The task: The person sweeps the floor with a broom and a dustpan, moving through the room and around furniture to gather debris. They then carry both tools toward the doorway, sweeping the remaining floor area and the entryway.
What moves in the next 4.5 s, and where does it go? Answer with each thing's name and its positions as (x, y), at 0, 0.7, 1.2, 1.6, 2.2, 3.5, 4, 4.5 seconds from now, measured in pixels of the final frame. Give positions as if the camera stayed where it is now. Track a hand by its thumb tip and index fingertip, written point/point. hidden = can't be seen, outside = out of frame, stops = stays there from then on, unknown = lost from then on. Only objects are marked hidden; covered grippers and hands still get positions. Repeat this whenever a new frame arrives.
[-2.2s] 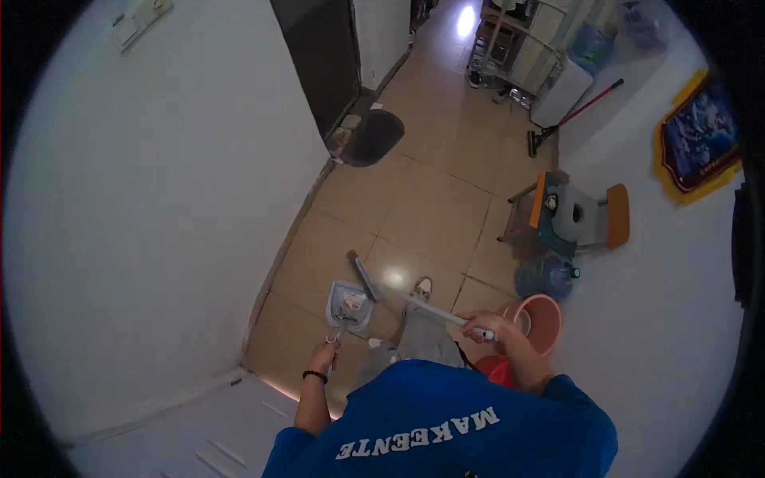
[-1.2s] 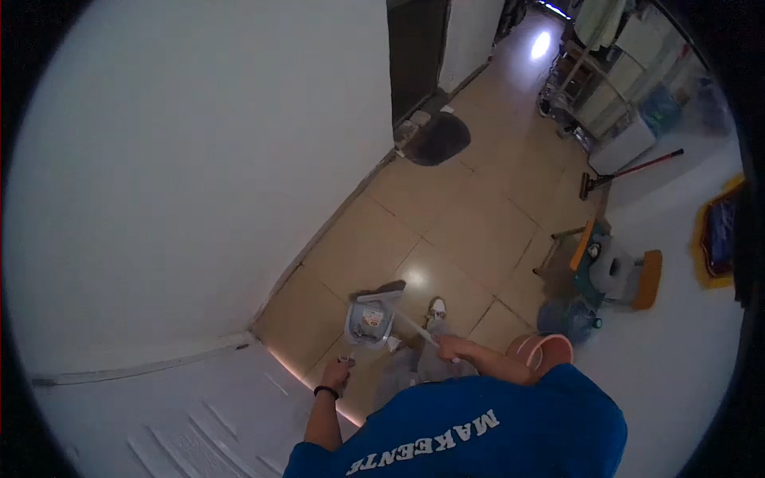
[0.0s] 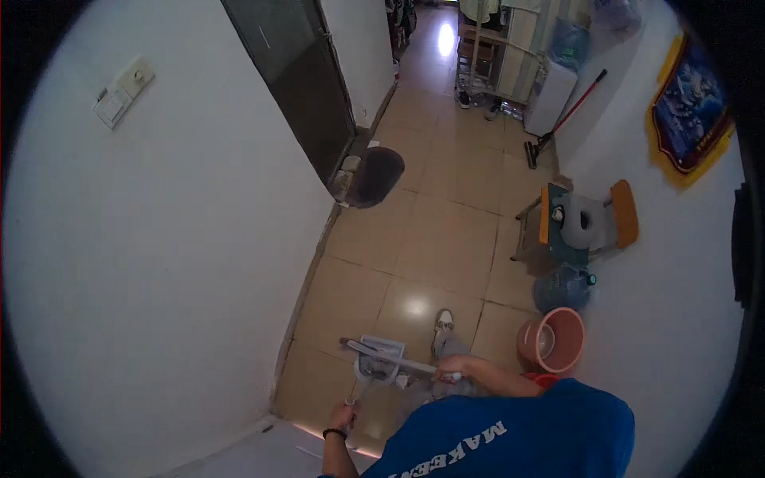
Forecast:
white-handled broom: (394, 360) (482, 190) (512, 161) (471, 161) (503, 109) (537, 135) (536, 94) (503, 95)
gray long-handled dustpan: (379, 361) (426, 235) (422, 138) (434, 131) (466, 106) (529, 115) (510, 99) (476, 74)
left hand: (359, 404)/(358, 407) (391, 273)/(391, 277) (400, 162)/(399, 167) (412, 131)/(408, 136) (450, 111)/(446, 115) (511, 105)/(507, 108) (485, 90)/(481, 94) (458, 71)/(456, 74)
right hand: (431, 377)/(433, 380) (491, 229)/(494, 230) (505, 183)/(505, 184) (462, 186)/(461, 186) (534, 126)/(531, 131) (546, 149)/(547, 151) (544, 104)/(544, 110) (494, 104)/(494, 107)

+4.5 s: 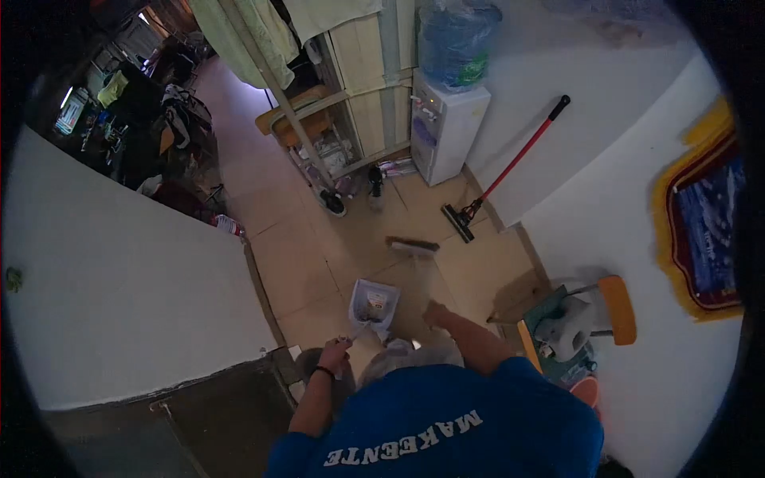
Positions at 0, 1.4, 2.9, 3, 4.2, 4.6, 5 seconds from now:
white-handled broom: (422, 272) (391, 215) (277, 236) (263, 220) (234, 156) (220, 137) (219, 160)
gray long-handled dustpan: (374, 306) (364, 229) (261, 262) (257, 254) (239, 184) (213, 165) (204, 179)
left hand: (352, 344)/(351, 345) (353, 269)/(354, 277) (264, 291)/(266, 294) (259, 287)/(261, 289) (231, 213)/(233, 215) (207, 187)/(209, 190) (201, 192)/(204, 195)
right hand: (425, 319)/(425, 316) (417, 238)/(419, 240) (308, 219)/(311, 221) (295, 189)/(299, 196) (258, 138)/(261, 144) (236, 145)/(238, 144) (224, 172)/(226, 175)

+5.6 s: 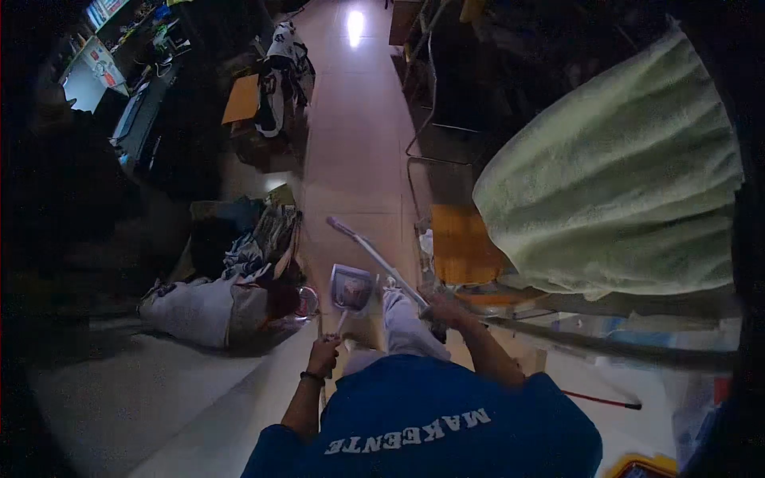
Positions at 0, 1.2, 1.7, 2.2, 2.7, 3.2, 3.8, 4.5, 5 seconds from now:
white-handled broom: (385, 264) (424, 183) (425, 156) (360, 147) (372, 84) (386, 77) (375, 58) (350, 41) (336, 54)
gray long-handled dustpan: (351, 290) (384, 200) (374, 145) (341, 147) (342, 102) (356, 81) (360, 59) (324, 56) (321, 52)
left hand: (339, 341)/(339, 341) (355, 239)/(352, 243) (341, 168)/(340, 173) (325, 163)/(325, 168) (326, 122)/(325, 127) (340, 94)/(339, 98) (331, 71)/(331, 73) (304, 66)/(304, 67) (305, 63)/(306, 65)
right hand: (421, 315)/(417, 300) (454, 228)/(448, 228) (421, 180)/(416, 186) (385, 172)/(381, 174) (396, 108)/(393, 113) (391, 100)/(392, 101) (412, 72)/(406, 75) (354, 54)/(356, 57) (360, 57)/(361, 63)

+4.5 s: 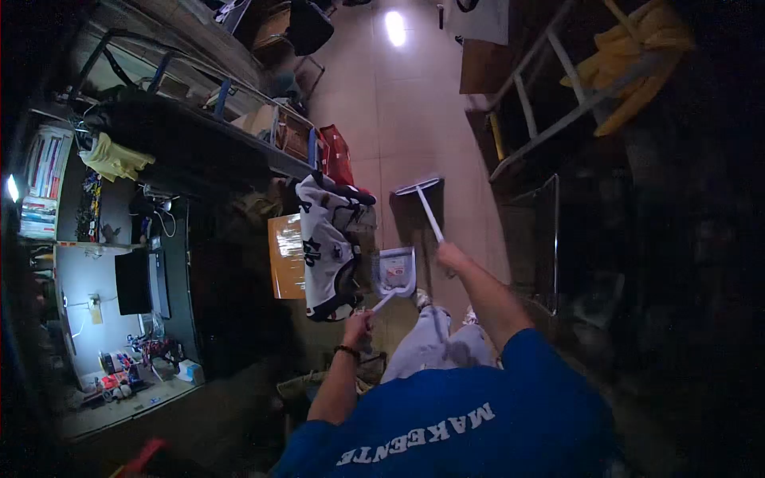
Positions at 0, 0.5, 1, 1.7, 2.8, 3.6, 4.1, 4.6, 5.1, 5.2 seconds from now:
white-handled broom: (428, 212) (415, 280) (478, 195) (491, 174) (441, 106) (403, 30) (424, 26) (404, 24) outside outside
gray long-handled dustpan: (394, 274) (387, 263) (418, 217) (469, 167) (417, 93) (368, 68) (374, 46) (391, 29) outside outside
left hand: (370, 312)/(370, 314) (369, 307)/(373, 310) (390, 275)/(392, 273) (435, 192)/(430, 196) (402, 106)/(399, 111) (373, 86)/(373, 91) (370, 58)/(370, 63) (376, 38)/(375, 43) (372, 12)/(371, 15) (368, 7)/(367, 10)
right hand: (440, 255)/(443, 252) (455, 315)/(456, 313) (511, 242)/(510, 236) (512, 210)/(513, 215) (448, 139)/(449, 138) (428, 48)/(425, 47) (438, 38)/(437, 39) (436, 24)/(434, 32) (423, 4)/(428, 10) (415, 1)/(418, 5)

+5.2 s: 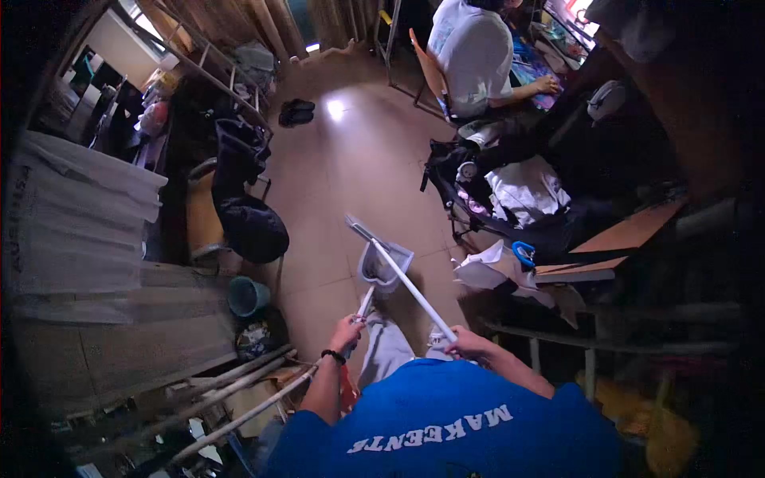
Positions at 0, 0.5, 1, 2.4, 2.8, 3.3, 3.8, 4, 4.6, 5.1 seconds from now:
white-handled broom: (402, 276) (393, 249) (363, 249) (379, 105) (391, 81) (353, 92) (355, 54) (368, 42) (347, 45) (339, 13)
gray long-handled dustpan: (384, 265) (348, 256) (332, 239) (362, 121) (356, 87) (329, 81) (329, 69) (330, 59) (338, 50) (328, 28)
left hand: (364, 323)/(362, 324) (330, 294)/(328, 295) (326, 272)/(325, 277) (333, 157)/(334, 161) (327, 110)/(326, 112) (316, 93)/(314, 96) (313, 84)/(313, 88) (317, 73)/(318, 76) (320, 61)/(321, 62) (311, 41)/(311, 41)
right hand: (443, 346)/(445, 343) (399, 297)/(401, 294) (392, 295)/(390, 292) (411, 128)/(411, 128) (390, 107)/(393, 106) (355, 109)/(357, 112) (363, 67)/(365, 67) (369, 55)/(371, 55) (366, 46)/(367, 49) (350, 17)/(351, 18)

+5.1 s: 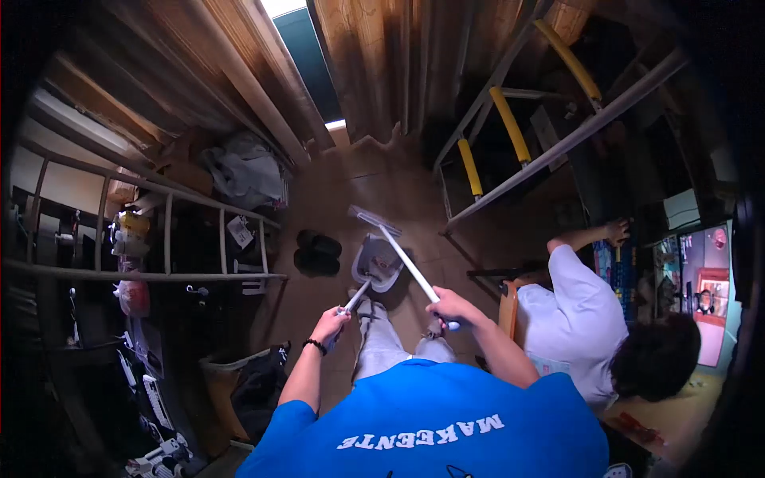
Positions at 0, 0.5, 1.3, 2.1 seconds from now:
white-handled broom: (406, 261) (384, 224) (376, 153) (398, 138)
gray long-handled dustpan: (379, 263) (350, 234) (347, 192) (374, 153)
left hand: (349, 316)/(349, 317) (333, 262)/(331, 265) (338, 223)/(338, 224) (363, 194)/(362, 194)
right hand: (428, 309)/(429, 302) (378, 266)/(382, 263) (398, 187)/(397, 185) (424, 152)/(423, 156)

